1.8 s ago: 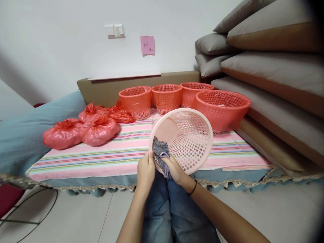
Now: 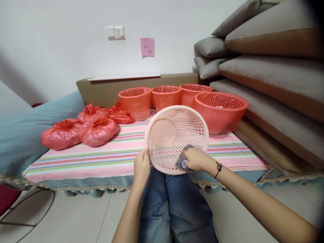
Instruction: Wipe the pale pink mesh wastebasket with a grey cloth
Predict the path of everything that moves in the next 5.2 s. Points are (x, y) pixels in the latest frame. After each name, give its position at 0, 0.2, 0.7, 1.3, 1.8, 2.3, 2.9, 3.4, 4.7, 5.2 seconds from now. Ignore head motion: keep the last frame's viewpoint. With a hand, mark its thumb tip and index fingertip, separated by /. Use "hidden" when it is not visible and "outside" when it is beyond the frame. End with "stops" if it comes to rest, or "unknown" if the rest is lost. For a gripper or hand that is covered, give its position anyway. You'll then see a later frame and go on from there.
pale pink mesh wastebasket: (177, 140) (176, 138) (179, 140) (176, 137) (174, 138) (176, 138) (176, 140) (171, 134) (164, 139) (170, 140)
grey cloth: (184, 159) (190, 150) (159, 156) (160, 155) (186, 157) (163, 161) (184, 166) (171, 161) (167, 165) (161, 164)
left hand: (147, 148)/(150, 158) (148, 148)/(151, 158) (150, 151)/(154, 160) (148, 149)/(151, 160) (145, 146)/(147, 157) (145, 146)/(148, 158) (144, 145)/(147, 155) (154, 150)/(155, 159) (140, 146)/(139, 154) (146, 153)/(149, 157)
right hand: (186, 161)/(185, 161) (188, 157)/(187, 156) (160, 161)/(152, 150) (162, 156)/(153, 152) (187, 164)/(186, 162) (168, 168)/(157, 156) (189, 176)/(174, 164) (174, 168)/(163, 159) (171, 167)/(164, 164) (161, 176)/(157, 163)

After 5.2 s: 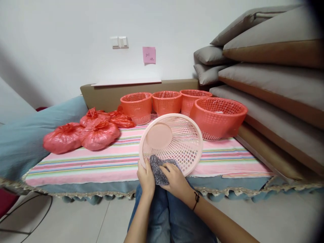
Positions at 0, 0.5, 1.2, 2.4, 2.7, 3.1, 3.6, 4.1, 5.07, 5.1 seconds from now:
pale pink mesh wastebasket: (171, 145) (168, 146) (169, 146) (172, 144) (170, 141) (163, 143) (169, 146) (170, 141) (179, 144) (179, 144)
grey cloth: (162, 169) (175, 170) (167, 172) (165, 170) (167, 167) (169, 168) (164, 173) (160, 166) (170, 168) (170, 167)
left hand: (147, 158)/(149, 162) (141, 151)/(144, 157) (142, 152)/(144, 155) (146, 154)/(146, 153) (148, 152)/(143, 149) (137, 147)/(140, 148) (140, 153)/(143, 151) (146, 158)/(145, 157) (151, 155)/(149, 151) (152, 155)/(149, 151)
right hand: (162, 182)/(158, 168) (179, 174)/(166, 172) (172, 177)/(160, 169) (171, 173)/(161, 167) (173, 170)/(163, 163) (173, 170)/(164, 166) (172, 175)/(162, 170) (167, 177)/(158, 163) (175, 178)/(165, 163) (174, 178)/(164, 162)

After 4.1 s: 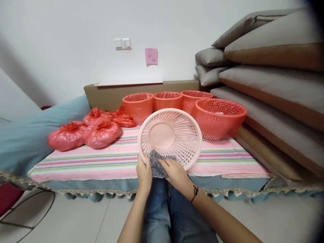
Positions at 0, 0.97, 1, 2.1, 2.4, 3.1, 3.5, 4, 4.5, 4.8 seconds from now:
pale pink mesh wastebasket: (170, 140) (179, 144) (179, 143) (172, 144) (178, 144) (174, 144) (177, 141) (174, 144) (172, 144) (176, 143)
grey cloth: (160, 164) (170, 166) (169, 166) (180, 167) (166, 166) (182, 169) (172, 167) (176, 170) (176, 168) (167, 168)
left hand: (146, 156)/(146, 155) (152, 153)/(150, 149) (152, 153)/(150, 149) (143, 149)/(144, 148) (151, 150)/(150, 149) (146, 146)/(148, 147) (154, 153)/(152, 152) (148, 150)/(149, 150) (144, 145)/(146, 141) (151, 156)/(147, 152)
right hand: (166, 175)/(158, 162) (175, 177)/(165, 162) (173, 176)/(164, 160) (186, 174)/(171, 169) (169, 174)/(161, 158) (189, 178)/(174, 168) (174, 178)/(166, 162) (181, 171)/(170, 167) (182, 171)/(171, 167) (175, 174)/(163, 165)

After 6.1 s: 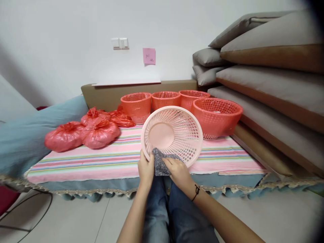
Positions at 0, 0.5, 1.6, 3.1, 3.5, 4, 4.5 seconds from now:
pale pink mesh wastebasket: (172, 138) (166, 141) (160, 153) (161, 153) (163, 153) (165, 154) (172, 154)
grey cloth: (163, 162) (167, 169) (157, 176) (157, 177) (157, 178) (158, 177) (160, 177)
left hand: (150, 153)/(149, 150) (141, 150)/(142, 144) (126, 151)/(134, 150) (127, 154)/(134, 155) (129, 153)/(137, 154) (132, 152)/(135, 148) (149, 153)/(149, 147)
right hand: (171, 166)/(162, 159) (170, 170)/(164, 166) (158, 178)/(154, 174) (157, 180)/(153, 176) (158, 181)/(153, 176) (159, 180)/(153, 176) (169, 182)/(157, 174)

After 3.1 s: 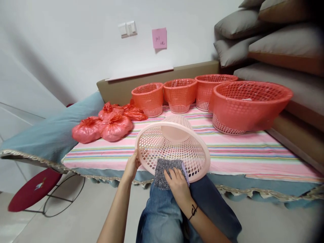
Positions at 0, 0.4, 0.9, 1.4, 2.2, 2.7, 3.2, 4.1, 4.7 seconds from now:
pale pink mesh wastebasket: (173, 148) (176, 149) (177, 149) (186, 150) (190, 134) (187, 131) (185, 134) (184, 136) (186, 137)
grey cloth: (169, 173) (170, 173) (170, 173) (172, 173) (181, 160) (180, 160) (182, 162) (182, 164) (188, 166)
left hand: (137, 148)/(146, 149) (139, 147)/(148, 148) (142, 147)/(146, 142) (159, 148)/(160, 142) (163, 128)/(164, 121) (159, 128)/(162, 123) (158, 133)/(160, 128) (158, 137)/(158, 130) (162, 145)/(157, 139)
right hand: (169, 176)/(165, 171) (170, 176)/(165, 171) (171, 176)/(165, 171) (182, 179)/(169, 170) (195, 168)/(177, 157) (195, 167)/(177, 158) (198, 168)/(178, 160) (195, 167)/(180, 162) (198, 169)/(182, 165)

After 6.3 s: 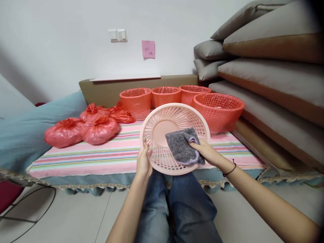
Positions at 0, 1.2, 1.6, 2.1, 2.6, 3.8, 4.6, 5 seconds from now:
grey cloth: (183, 146) (163, 161) (179, 152) (156, 157) hidden (169, 168) (161, 159) (162, 157)
left hand: (147, 141)/(146, 136) (147, 142)/(146, 138) (148, 141)/(144, 135) (149, 142)/(146, 137) (149, 143)/(146, 137) (149, 149)/(144, 141) (152, 153)/(150, 149) (154, 158)/(155, 159)
right hand: (187, 142)/(182, 139) (166, 167)/(163, 169) (182, 142)/(177, 146) (153, 169)/(150, 155) unknown

